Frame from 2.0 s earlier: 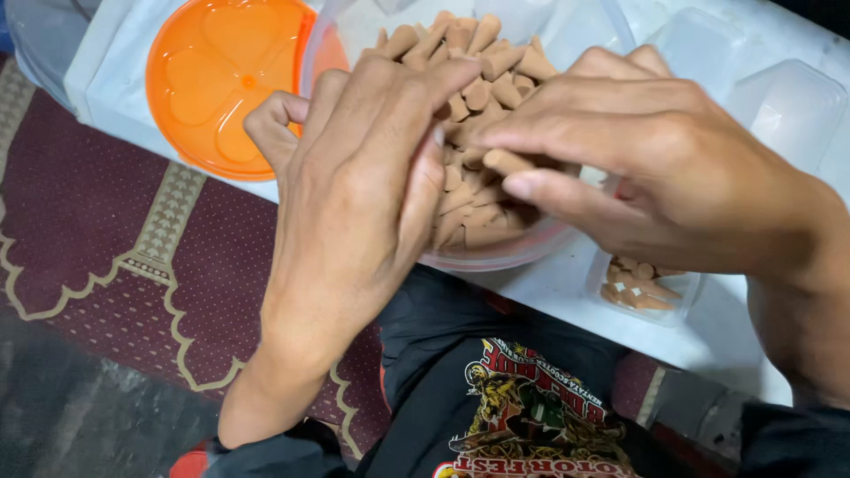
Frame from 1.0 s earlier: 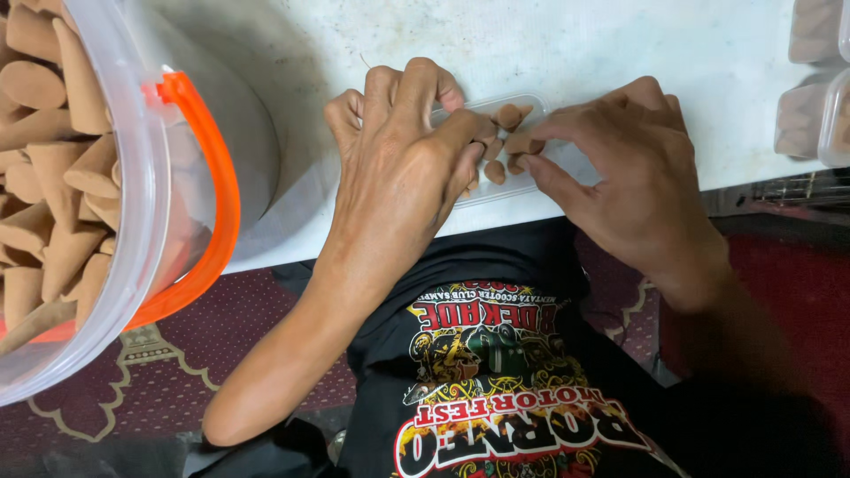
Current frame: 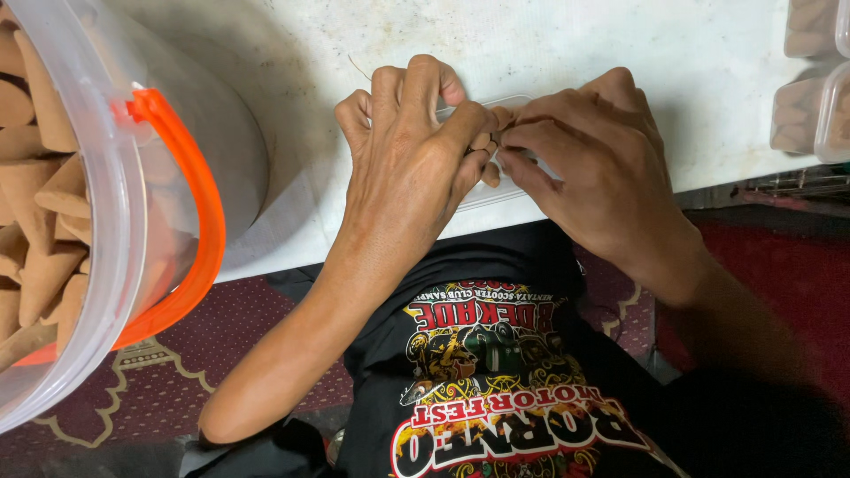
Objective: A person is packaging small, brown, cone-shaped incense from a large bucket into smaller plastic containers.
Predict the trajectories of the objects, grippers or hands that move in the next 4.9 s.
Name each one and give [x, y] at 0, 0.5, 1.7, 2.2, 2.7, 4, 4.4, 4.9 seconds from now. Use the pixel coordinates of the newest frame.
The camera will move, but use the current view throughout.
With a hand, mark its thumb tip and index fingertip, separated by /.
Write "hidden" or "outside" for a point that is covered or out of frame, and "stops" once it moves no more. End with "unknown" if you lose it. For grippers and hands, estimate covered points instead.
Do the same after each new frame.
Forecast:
small clear plastic container: [489, 150] [489, 148] [492, 150] [493, 150] [495, 151] [464, 206] stops
left hand: [485, 145]/[486, 136] [472, 149]/[469, 148] [478, 160]/[480, 126] [466, 168]/[474, 129] [476, 165]/[479, 132] [292, 341]/[215, 375] unknown
right hand: [506, 133]/[509, 141] [504, 135]/[502, 140] [507, 136]/[504, 138] [511, 140]/[510, 137] [512, 137]/[502, 136] [362, 118]/[297, 169] outside [16, 320]/outside

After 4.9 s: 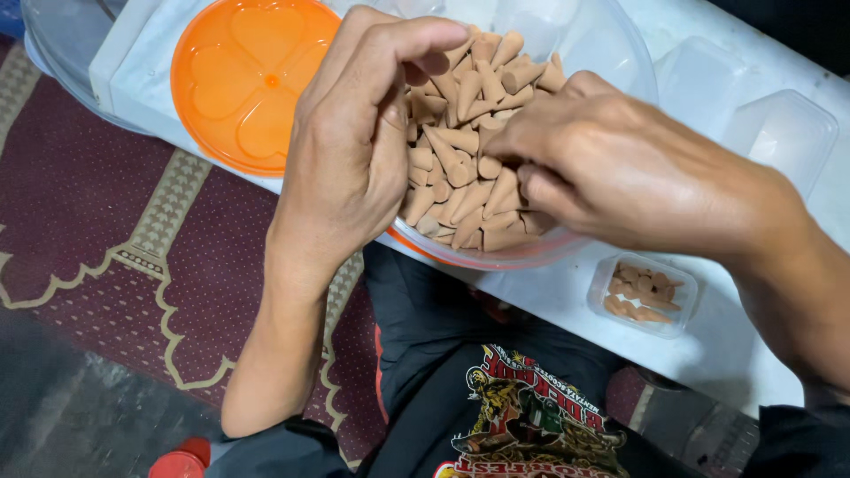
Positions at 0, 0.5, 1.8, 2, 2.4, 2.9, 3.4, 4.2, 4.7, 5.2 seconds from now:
left hand: [382, 80]/[454, 36] [380, 98]/[454, 43] [419, 92]/[467, 69] [420, 92]/[466, 69] [400, 87]/[463, 56] [350, 88]/outside [357, 102]/[411, 5] [357, 92]/[409, 9] [357, 110]/[411, 9] [387, 84]/[426, 13]
right hand: [535, 175]/[488, 164] [537, 198]/[499, 219] [576, 138]/[532, 141] [566, 177]/[521, 199] [568, 157]/[508, 161] [520, 91]/[452, 81] [570, 121]/[511, 140] [516, 107]/[454, 118] [541, 155]/[513, 191] [561, 134]/[475, 140]

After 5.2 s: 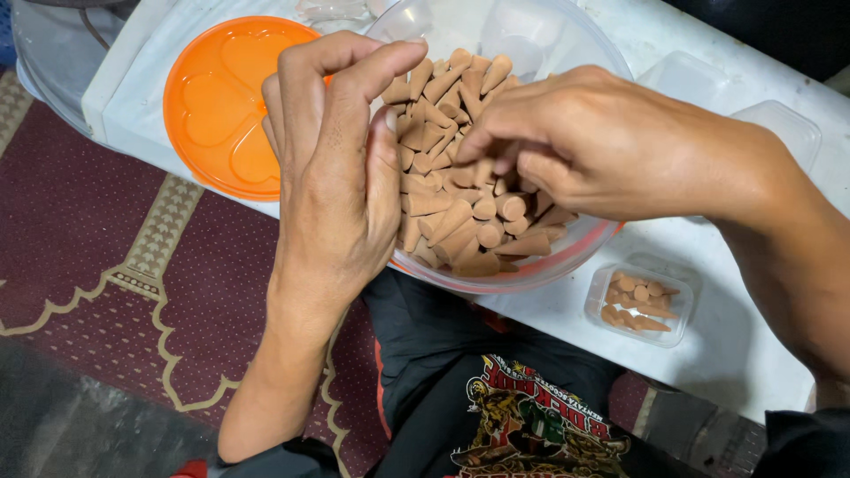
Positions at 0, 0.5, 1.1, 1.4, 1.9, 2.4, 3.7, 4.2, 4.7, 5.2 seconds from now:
small clear plastic container: [639, 303] [639, 303] [639, 303] [639, 303] [639, 303] [652, 274] [637, 273] [639, 275] [627, 285] [627, 285]
brown incense cone: hidden hidden hidden hidden [705, 202] [703, 269] [635, 267] [632, 274] hidden hidden
left hand: [375, 116]/[409, 49] [375, 112]/[411, 50] [388, 113]/[425, 51] [422, 127]/[466, 64] [688, 230]/[737, 183] [693, 255]/[712, 246] [617, 261]/[630, 235] [617, 264]/[629, 237] [661, 296]/[677, 259] [595, 255]/[618, 197]
right hand: [548, 154]/[464, 161] [561, 121]/[487, 137] [561, 176]/[590, 189] [563, 181]/[570, 178] [714, 208]/[736, 181] [703, 286]/[704, 259] [634, 274]/[639, 268] [650, 283]/[640, 273] [696, 260]/[691, 244] [633, 182]/[613, 173]

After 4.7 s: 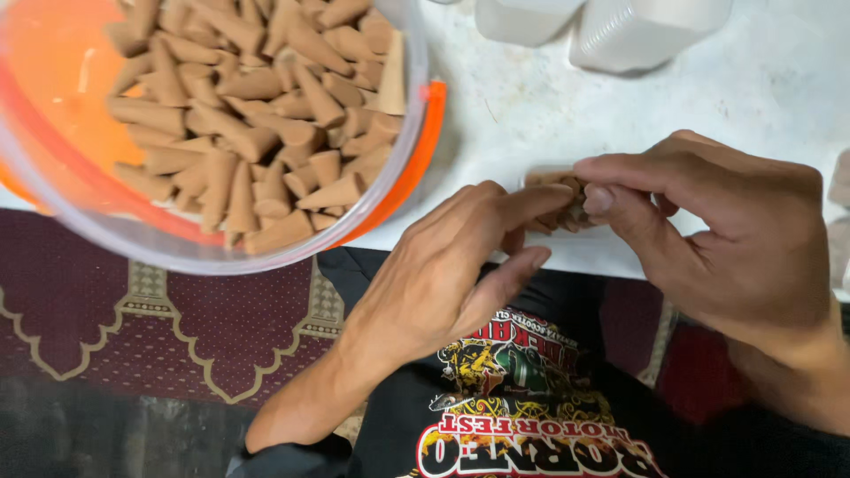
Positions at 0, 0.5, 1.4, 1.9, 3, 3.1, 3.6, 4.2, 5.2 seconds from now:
small clear plastic container: [560, 199] [560, 199] [560, 199] [560, 199] [560, 199] [560, 199] [574, 200] [577, 201] [581, 201]
brown incense cone: hidden hidden [252, 84] [282, 87] [646, 200] [650, 203] [648, 199] [668, 193] [588, 200]
left hand: [543, 254]/[559, 198] [330, 289]/[302, 210] [170, 95]/[169, 9] [230, 123]/[217, 24] [534, 171]/[545, 131] [539, 181]/[545, 141] [541, 184]/[546, 146] [509, 172]/[540, 146] [521, 174]/[542, 149]
right hand: [594, 187]/[584, 169] [412, 138]/[372, 136] [261, 77]/[211, 34] [279, 50]/[294, 46] [659, 213]/[674, 188] [658, 215]/[675, 190] [652, 212]/[679, 195] [679, 198]/[703, 187] [576, 211]/[600, 210]

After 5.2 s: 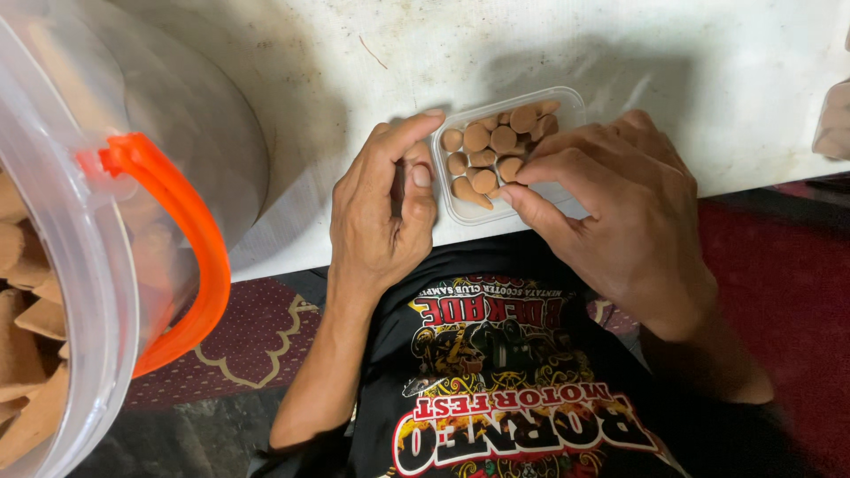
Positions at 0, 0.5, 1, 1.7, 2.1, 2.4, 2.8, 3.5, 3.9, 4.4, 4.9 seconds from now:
small clear plastic container: [511, 154] [513, 157] [494, 152] stops
brown incense cone: hidden hidden hidden hidden hidden hidden outside outside [400, 226] [671, 138] [661, 127]
left hand: [417, 164]/[436, 121] [420, 168]/[439, 124] [422, 173]/[431, 121] outside unknown
right hand: [503, 179]/[528, 178] [532, 170]/[532, 181] [544, 169]/[551, 173] [53, 467]/[27, 451] outside [79, 153]/[124, 156] outside unknown

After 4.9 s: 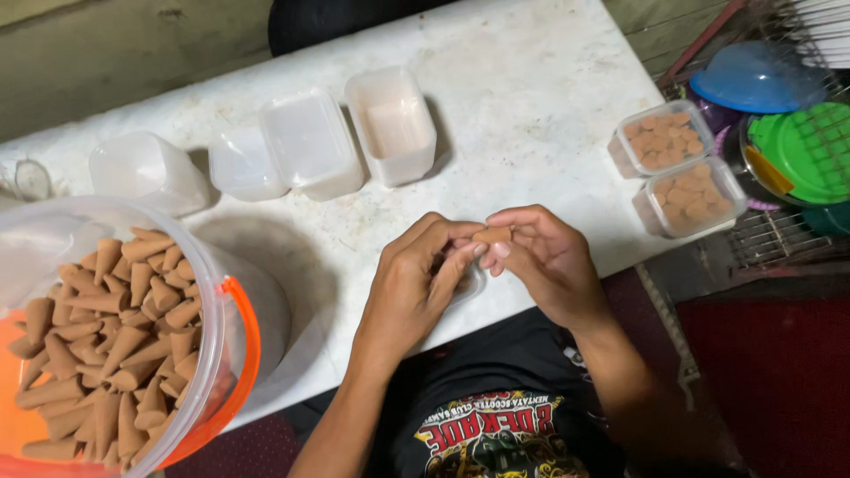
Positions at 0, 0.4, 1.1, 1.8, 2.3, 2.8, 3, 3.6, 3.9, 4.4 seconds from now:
small clear plastic container: [462, 281] [432, 281] [433, 280] [427, 281] [427, 287] [424, 287] [420, 289] [349, 363] stops
brown incense cone: [491, 235] [480, 249] [445, 280] hidden hidden hidden hidden hidden hidden hidden
left hand: [473, 247]/[490, 232] [406, 254]/[415, 244] [402, 277]/[401, 249] [355, 288]/[370, 264] [358, 288]/[370, 263] [358, 288]/[370, 265] [357, 290]/[368, 265] [202, 445]/[211, 378] outside [48, 444]/[11, 388]
right hand: [494, 246]/[490, 228] [483, 259]/[491, 236] [447, 282]/[449, 279] [388, 288]/[393, 291] [423, 273]/[387, 287] [429, 273]/[387, 288] [431, 273]/[392, 283] [257, 326]/[244, 327] [132, 339]/[106, 344] [196, 322]/[209, 315]

